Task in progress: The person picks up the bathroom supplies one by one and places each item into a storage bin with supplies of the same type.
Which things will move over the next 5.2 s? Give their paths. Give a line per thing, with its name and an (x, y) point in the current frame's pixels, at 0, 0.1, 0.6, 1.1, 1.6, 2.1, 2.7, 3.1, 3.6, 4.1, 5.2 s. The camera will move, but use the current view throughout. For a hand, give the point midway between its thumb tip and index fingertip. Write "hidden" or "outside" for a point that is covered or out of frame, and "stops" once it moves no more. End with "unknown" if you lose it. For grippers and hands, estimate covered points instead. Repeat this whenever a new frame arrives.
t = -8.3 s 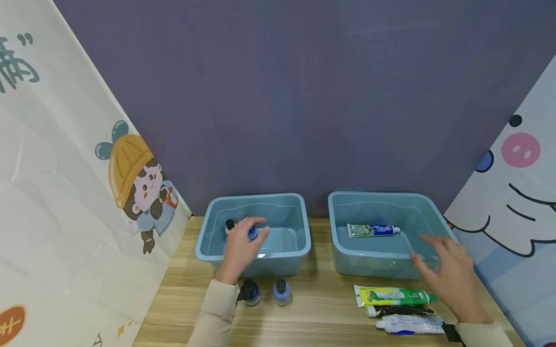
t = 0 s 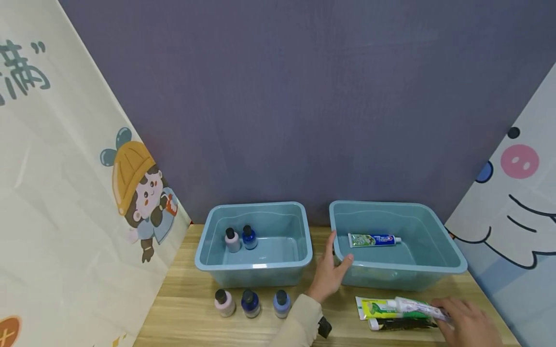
white and blue toothpaste tube: (420, 308) (420, 305) (419, 294) (418, 280) (419, 271) (416, 259) (404, 244) (400, 239) (395, 233) (390, 229) (382, 225)
right hand: (439, 319) (440, 318) (438, 305) (440, 287) (437, 276) (431, 261) (420, 248) (417, 245) (413, 237) (406, 234) (398, 227)

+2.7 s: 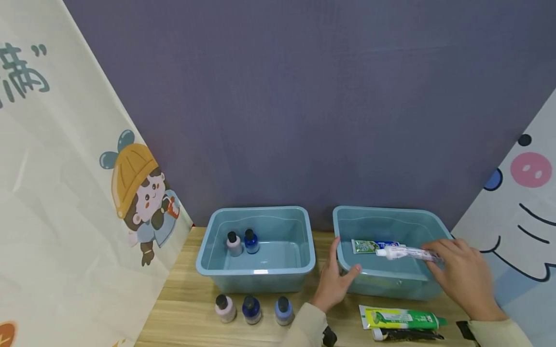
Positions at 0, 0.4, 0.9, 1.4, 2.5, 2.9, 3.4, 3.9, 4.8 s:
white and blue toothpaste tube: (410, 254) (406, 248) (400, 242) (396, 237) (387, 232) (385, 234) (385, 237) (384, 238) (380, 242)
right hand: (426, 258) (424, 254) (419, 246) (412, 242) (403, 234) (401, 237) (399, 238) (399, 239) (396, 243)

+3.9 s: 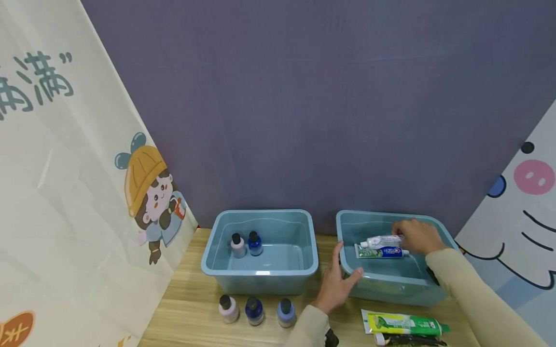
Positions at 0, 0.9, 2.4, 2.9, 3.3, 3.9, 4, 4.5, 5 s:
white and blue toothpaste tube: (386, 242) (383, 245) (388, 265) stops
right hand: (401, 243) (399, 247) (397, 236) (401, 240) (407, 244) (415, 257) (416, 261) (422, 283) (423, 310)

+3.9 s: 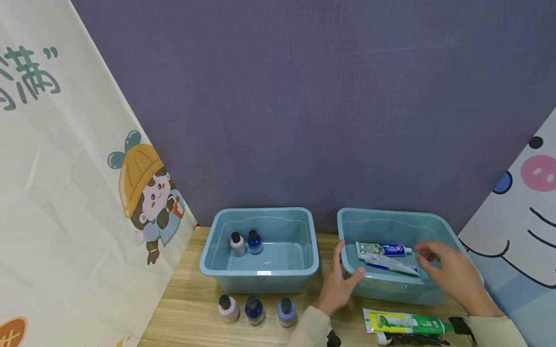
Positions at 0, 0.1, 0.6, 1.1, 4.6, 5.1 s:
right hand: (418, 257) (420, 261) (425, 283) (426, 310) unknown

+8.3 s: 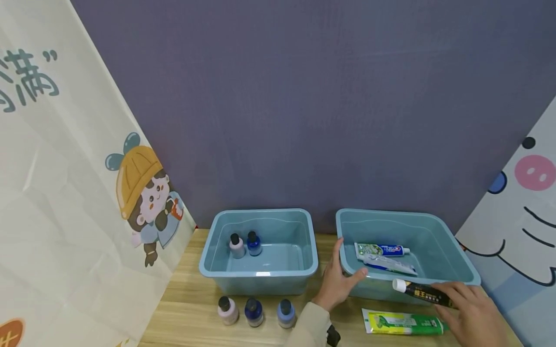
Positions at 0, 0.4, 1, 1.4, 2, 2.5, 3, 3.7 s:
black toothpaste tube: (426, 293) (425, 283) (420, 269) (419, 260) (416, 253) (413, 248) (410, 246) (405, 244)
right hand: (438, 303) (431, 292) (432, 276) (431, 265) (427, 258) (426, 253) (419, 250) (415, 249)

